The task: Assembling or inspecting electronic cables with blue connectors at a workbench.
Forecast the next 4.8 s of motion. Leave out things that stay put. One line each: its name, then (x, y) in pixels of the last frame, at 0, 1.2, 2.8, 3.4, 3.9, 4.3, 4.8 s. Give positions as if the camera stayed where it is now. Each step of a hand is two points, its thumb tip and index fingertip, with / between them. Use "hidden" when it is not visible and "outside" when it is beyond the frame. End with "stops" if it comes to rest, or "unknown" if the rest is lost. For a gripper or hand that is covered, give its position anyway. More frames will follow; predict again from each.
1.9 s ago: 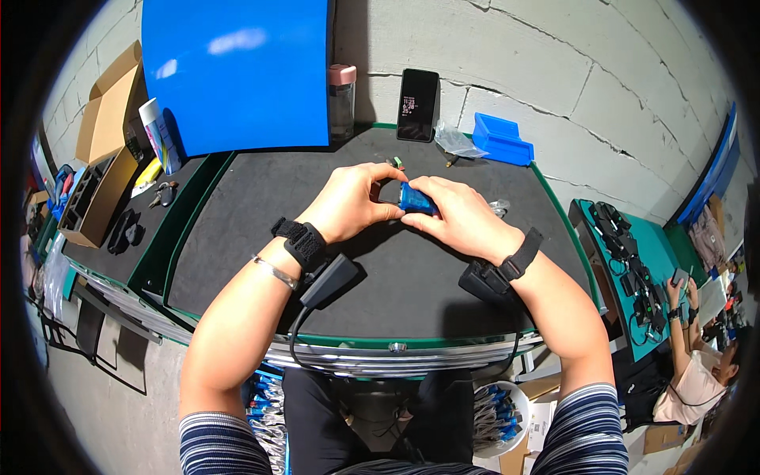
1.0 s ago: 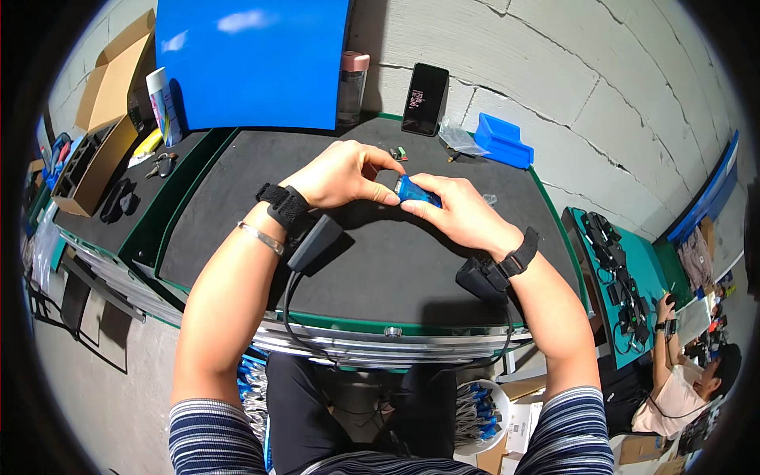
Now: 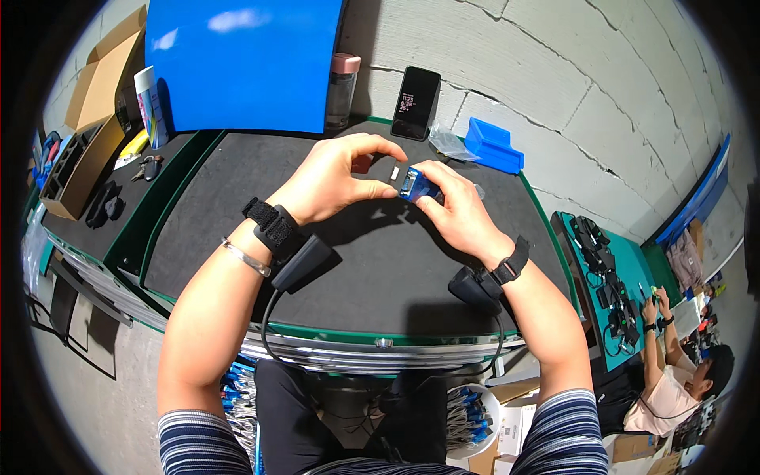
coiled silver cable with blue connector: (422, 186) (418, 187) (450, 193) (425, 171) (429, 177) (423, 180) (424, 187)
small black adapter with green terminal block: (386, 172) (382, 174) (508, 111) (498, 147) (507, 162) (512, 146) (499, 122)
left hand: (388, 197)/(396, 161) (386, 197)/(397, 162) (413, 256)/(420, 219) (402, 201)/(396, 194) (404, 209)/(394, 197) (413, 217)/(406, 212) (413, 220)/(397, 195)
right hand: (420, 201)/(413, 170) (410, 202)/(409, 171) (501, 129)/(468, 116) (420, 173)/(407, 167) (412, 185)/(404, 181) (430, 166)/(415, 173) (413, 173)/(407, 188)

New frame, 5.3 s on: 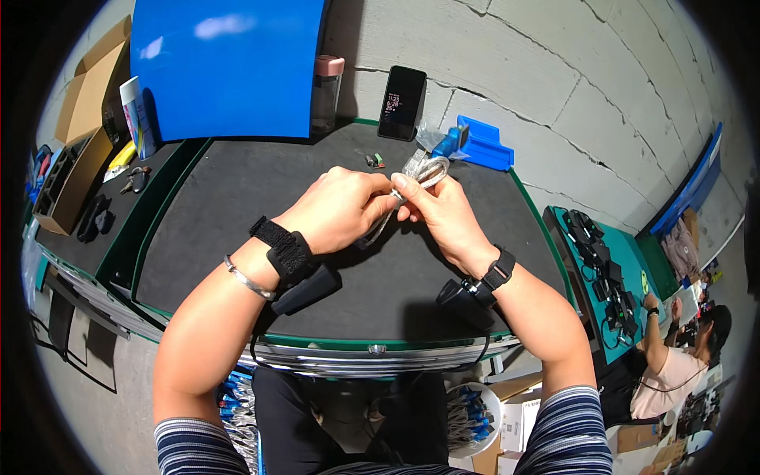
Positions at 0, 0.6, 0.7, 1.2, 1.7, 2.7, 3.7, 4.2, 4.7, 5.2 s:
coiled silver cable with blue connector: (411, 184) (405, 199) (404, 203) (406, 189) (404, 197) (411, 176) (409, 167) (408, 167) (346, 116) (166, 435)
small black adapter with green terminal block: (461, 129) (422, 115) (407, 118) (452, 102) (424, 121) (448, 93) (467, 115) (474, 123) (430, 82) (143, 390)
left hand: (391, 202)/(386, 197) (389, 208)/(388, 201) (388, 213)/(387, 204) (393, 188)/(386, 210) (392, 202)/(380, 198) (410, 201)/(396, 210) (394, 193)/(373, 188) (387, 197)/(367, 201) (330, 159)/(308, 153) (183, 454)/(177, 452)
right hand: (397, 178)/(397, 185) (401, 182)/(399, 195) (398, 185)/(395, 201) (405, 178)/(401, 189) (401, 178)/(397, 191) (411, 176)/(399, 165) (440, 150)/(410, 141) (427, 165)/(407, 146) (412, 180)/(398, 176) (421, 186)/(407, 178)

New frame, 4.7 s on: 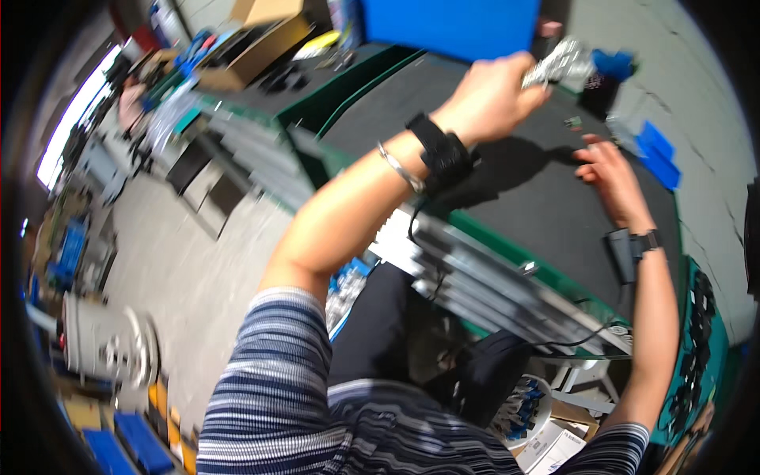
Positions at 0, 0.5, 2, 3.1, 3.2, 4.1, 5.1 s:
coiled silver cable with blue connector: (560, 63) (251, 282) (312, 345) hidden hidden hidden hidden
small black adapter with green terminal block: (628, 62) (255, 238) hidden hidden hidden hidden hidden
coiled silver cable with blue connector: hidden hidden hidden hidden hidden (603, 410) (579, 112)
small black adapter with green terminal block: hidden hidden hidden hidden hidden (647, 393) (608, 47)
left hand: (542, 90)/(522, 80) (257, 304)/(251, 301) (337, 352)/(326, 356) (299, 271)/(301, 269) (299, 266)/(301, 263) (572, 198)/(585, 199) (587, 91)/(582, 87)
right hand: (595, 145)/(583, 140) (599, 159)/(589, 148) (614, 158)/(608, 150) (491, 417)/(488, 417) (489, 413)/(487, 415) (592, 420)/(602, 399) (594, 112)/(578, 104)

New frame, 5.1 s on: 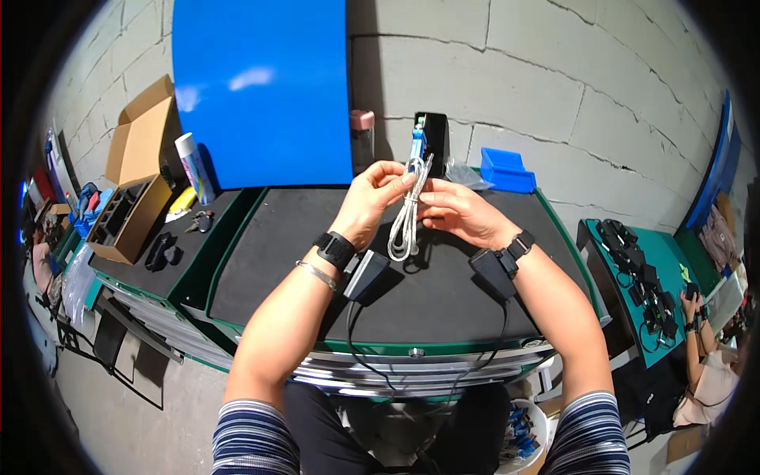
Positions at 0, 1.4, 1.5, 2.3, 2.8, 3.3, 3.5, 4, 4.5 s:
coiled silver cable with blue connector: (412, 199) (436, 198) (434, 200) (441, 201) (442, 199) (444, 217) stops
small black adapter with green terminal block: (420, 122) (479, 161) (471, 154) (430, 130) (402, 178) (411, 205) (411, 211) (412, 214) (413, 208)
left hand: (412, 177)/(409, 173) (428, 228)/(415, 216) (431, 231)/(419, 221) (442, 236)/(435, 213) (414, 191)/(403, 164) (426, 226)/(423, 198) (422, 232)/(419, 204) stops
right hand: (424, 194)/(409, 192) (435, 198)/(428, 192) (433, 201)/(426, 191) (438, 201)/(435, 186) (440, 216)/(444, 182) (434, 227)/(449, 198) (427, 233)/(430, 204) (431, 234)/(432, 209) (432, 232)/(433, 211)

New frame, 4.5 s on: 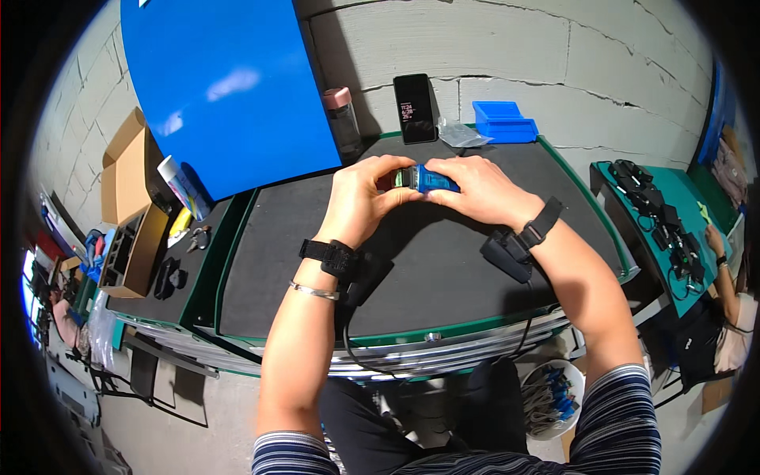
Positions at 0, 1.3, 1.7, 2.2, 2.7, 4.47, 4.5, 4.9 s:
coiled silver cable with blue connector: (437, 180) (434, 176) (435, 182) (432, 193) (451, 152) (433, 185) (434, 184) (432, 174)
small black adapter with green terminal block: (403, 178) (401, 170) (406, 178) (402, 189) (431, 136) (451, 101) (464, 105) (478, 109)
left hand: (413, 199)/(408, 168) (419, 194)/(412, 152) (417, 201)/(415, 160) (411, 210)/(413, 173) (422, 194)/(390, 126) (443, 237)/(416, 230) (442, 233)/(412, 227) (437, 213)/(422, 204)
right hand: (429, 201)/(427, 177) (440, 187)/(421, 165) (441, 192)/(423, 168) (434, 202)/(425, 179) (435, 165)/(437, 140) (435, 149)/(418, 170) (436, 148)/(420, 168) (444, 143)/(425, 154)

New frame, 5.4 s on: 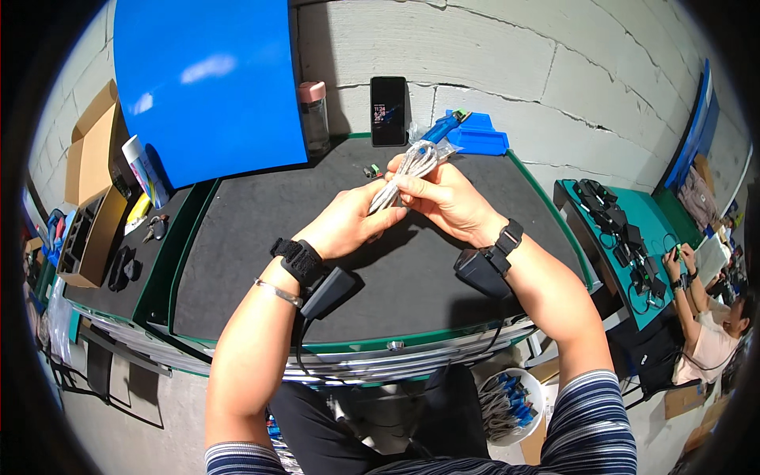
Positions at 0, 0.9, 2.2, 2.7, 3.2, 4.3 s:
small black adapter with green terminal block: (460, 116) (465, 111) (456, 90) (462, 106) (474, 116) (488, 130)
left hand: (402, 214)/(396, 203) (387, 198)/(371, 169) (414, 224)/(415, 214) (422, 235)/(410, 213) (399, 226)/(382, 200) (387, 190)/(386, 173)
right hand: (400, 177)/(390, 167) (427, 147)/(416, 136) (424, 149)/(408, 131) (424, 141)/(398, 151) (424, 142)/(395, 162) (431, 139)/(411, 147)

